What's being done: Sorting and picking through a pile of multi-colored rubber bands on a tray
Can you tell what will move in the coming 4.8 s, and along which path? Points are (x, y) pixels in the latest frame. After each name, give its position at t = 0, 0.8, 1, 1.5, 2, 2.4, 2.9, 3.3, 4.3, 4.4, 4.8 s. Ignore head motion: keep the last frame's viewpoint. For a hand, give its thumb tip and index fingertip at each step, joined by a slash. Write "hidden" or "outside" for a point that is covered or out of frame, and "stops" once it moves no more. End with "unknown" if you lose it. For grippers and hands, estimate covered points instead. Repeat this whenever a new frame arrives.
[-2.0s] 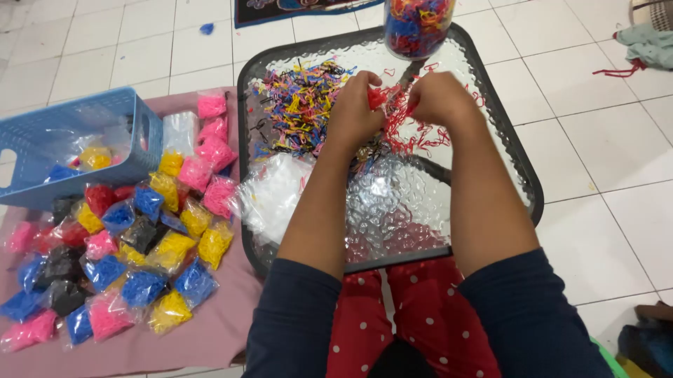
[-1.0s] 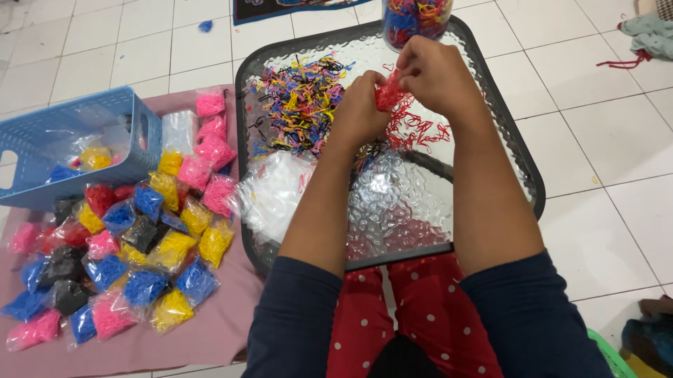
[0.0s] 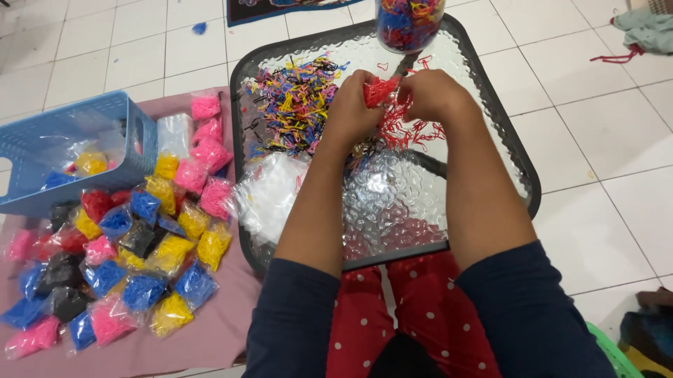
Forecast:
small clear bag of red rubber bands: (379, 91) (384, 94) (384, 94) (373, 94) (387, 89) (385, 90) (377, 80) (373, 81) stops
left hand: (380, 109)/(375, 88) (376, 114)/(380, 89) (381, 108)/(380, 89) (382, 101)/(379, 90) (388, 108)/(386, 81) (382, 111)/(390, 82) (388, 106)/(389, 84) (389, 101)/(384, 74) (376, 99)/(375, 78) (374, 99)/(373, 75) (378, 97)/(378, 80)
right hand: (409, 121)/(402, 103) (407, 86)/(398, 68) (405, 81)/(390, 66) (384, 100)/(374, 98) (395, 72)/(396, 60) (396, 72)/(401, 70) (431, 52)/(413, 54) (412, 98)/(403, 99) (410, 133)/(406, 109) (403, 148)/(392, 116) (418, 110)/(407, 116)

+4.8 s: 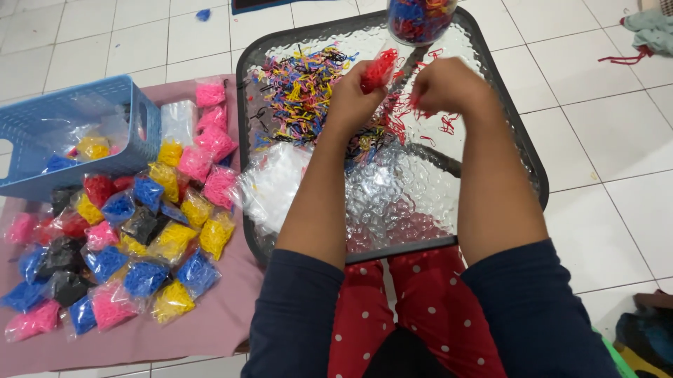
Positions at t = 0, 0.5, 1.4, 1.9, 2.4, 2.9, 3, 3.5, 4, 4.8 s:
small clear bag of red rubber bands: (379, 70) (389, 76) (397, 75) (393, 76) (383, 78) (380, 79) (374, 85) (376, 85) (375, 79) (381, 71)
left hand: (386, 89)/(387, 72) (385, 96)/(391, 78) (376, 87)/(378, 77) (387, 92)/(390, 78) (390, 93)/(393, 85) (395, 90)/(390, 81) (389, 89)/(393, 75) (392, 91)/(386, 83) (392, 89)/(384, 75) (392, 91)/(386, 58)
right hand: (426, 104)/(415, 109) (415, 63)/(408, 51) (422, 74)/(418, 50) (405, 66)/(409, 52) (394, 57)/(394, 65) (389, 49)/(402, 78) (369, 71)/(377, 91) (379, 66)/(388, 94) (422, 62)/(415, 65) (429, 98)/(413, 97)

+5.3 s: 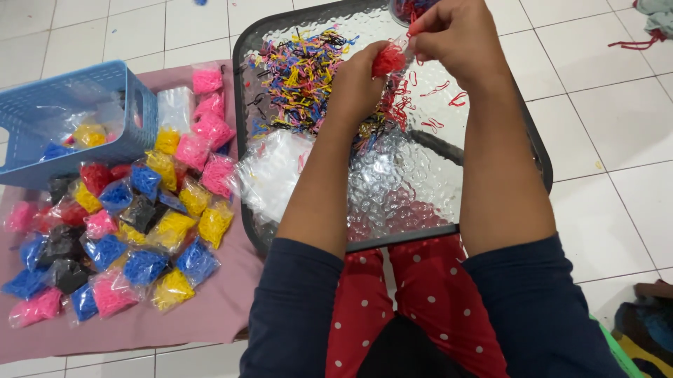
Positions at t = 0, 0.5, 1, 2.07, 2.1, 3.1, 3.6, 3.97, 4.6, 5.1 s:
small clear bag of red rubber bands: (388, 60) (397, 65) (388, 64) (382, 73) (382, 72) (406, 70) (411, 75) (406, 78) (394, 75) (383, 83)
left hand: (379, 76)/(387, 43) (379, 77)/(391, 47) (386, 79)/(392, 51) (393, 80)/(397, 70) (394, 77)/(396, 68) (390, 56)/(397, 31) (397, 56)/(406, 37) (400, 57)/(403, 44) (378, 42)/(373, 55) (375, 36)/(379, 55)
right hand: (416, 46)/(413, 35) (416, 66)/(420, 44) (406, 51)/(397, 47) (401, 74)/(388, 70) (400, 72)/(389, 66) (428, 42)/(411, 48) (400, 43)/(404, 44) (395, 46)/(398, 45) (395, 32)/(390, 28) (387, 42)/(388, 49)

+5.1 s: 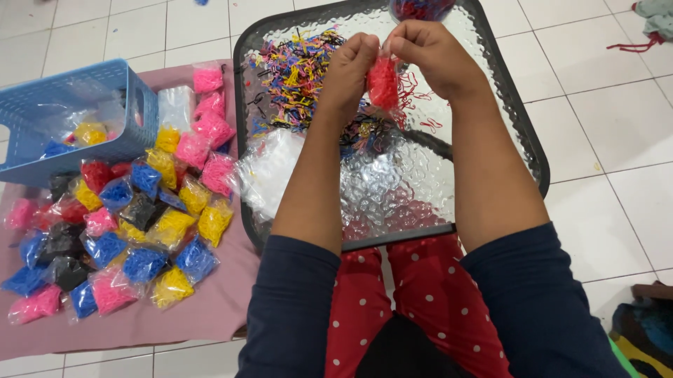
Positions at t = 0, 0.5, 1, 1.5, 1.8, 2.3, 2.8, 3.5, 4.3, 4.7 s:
small clear bag of red rubber bands: (383, 84) (382, 91) (398, 75) (381, 91) (381, 86) (381, 81) (280, 86) (189, 93) (120, 170) (120, 170)
clump of multi-colored rubber bands: (298, 79) (298, 79) (298, 79) (298, 79) (298, 79) (298, 79) (298, 79) (298, 79) (319, 69) (335, 67)
left hand: (375, 38)/(379, 56) (377, 36)/(382, 55) (371, 35)/(372, 59) (365, 35)/(364, 66) (373, 44)/(365, 67) (358, 31)/(385, 36) (434, 29)/(453, 38) (464, 35)/(482, 39) (367, 65)/(346, 37) (347, 83)/(340, 61)
right hand: (387, 43)/(388, 50) (385, 43)/(393, 60) (387, 39)/(396, 45) (376, 56)/(391, 67) (380, 47)/(394, 62) (394, 48)/(405, 60) (301, 73)/(305, 79) (218, 87)/(204, 83) (431, 48)/(423, 39) (398, 63)/(406, 47)

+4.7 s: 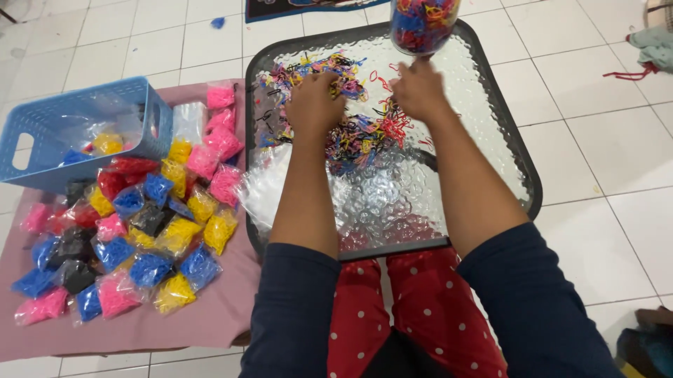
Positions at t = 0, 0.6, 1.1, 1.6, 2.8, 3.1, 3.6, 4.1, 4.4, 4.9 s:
loose red rubber bands: (396, 124) (370, 114) (365, 123) (365, 123) hidden hidden hidden hidden hidden hidden
clump of multi-colored rubber bands: (331, 81) (331, 82) (330, 71) (329, 88) (318, 79) (305, 76) (320, 81) (329, 89) stops
left hand: (343, 97)/(337, 76) (323, 99)/(328, 74) (341, 80)/(334, 56) (364, 122)/(340, 64) (335, 91)/(331, 80) (320, 85)/(316, 78) (328, 77)/(313, 50) (336, 105)/(332, 79) (327, 102)/(327, 75) (328, 103)/(332, 80)
right hand: (391, 79)/(398, 65) (390, 97)/(412, 76) (360, 71)/(345, 65) (362, 78)/(354, 72) (350, 73)/(344, 70) (359, 77)/(352, 76) (367, 74)/(359, 74) (349, 99)/(342, 91) (353, 79)/(348, 74) (336, 77)/(329, 75)

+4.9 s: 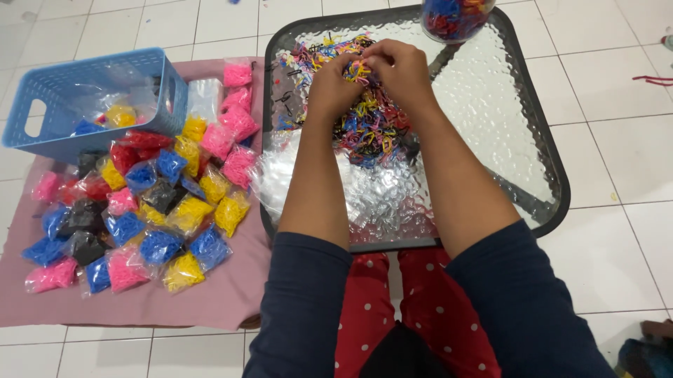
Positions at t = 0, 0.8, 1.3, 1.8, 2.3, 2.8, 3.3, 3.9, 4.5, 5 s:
clump of multi-colored rubber bands: (357, 70) (361, 66) (354, 63) (356, 65) (353, 63) (347, 57) (340, 58) (344, 59) (344, 55) (342, 53)
left hand: (357, 87)/(363, 62) (353, 83)/(361, 55) (360, 76)/(355, 57) (354, 80)/(350, 50) (358, 78)/(356, 59) (353, 73)/(347, 53) (348, 68)/(341, 48) (355, 68)/(350, 54) (349, 72)/(348, 55) (349, 70)/(345, 52)
right hand: (369, 59)/(362, 56) (398, 79)/(383, 68) (375, 60)/(364, 50) (382, 53)/(377, 53) (418, 72)/(408, 66) (382, 67)/(377, 55) (376, 97)/(368, 91) (353, 72)/(355, 64) (461, 57)/(457, 51) (426, 62)/(420, 56)

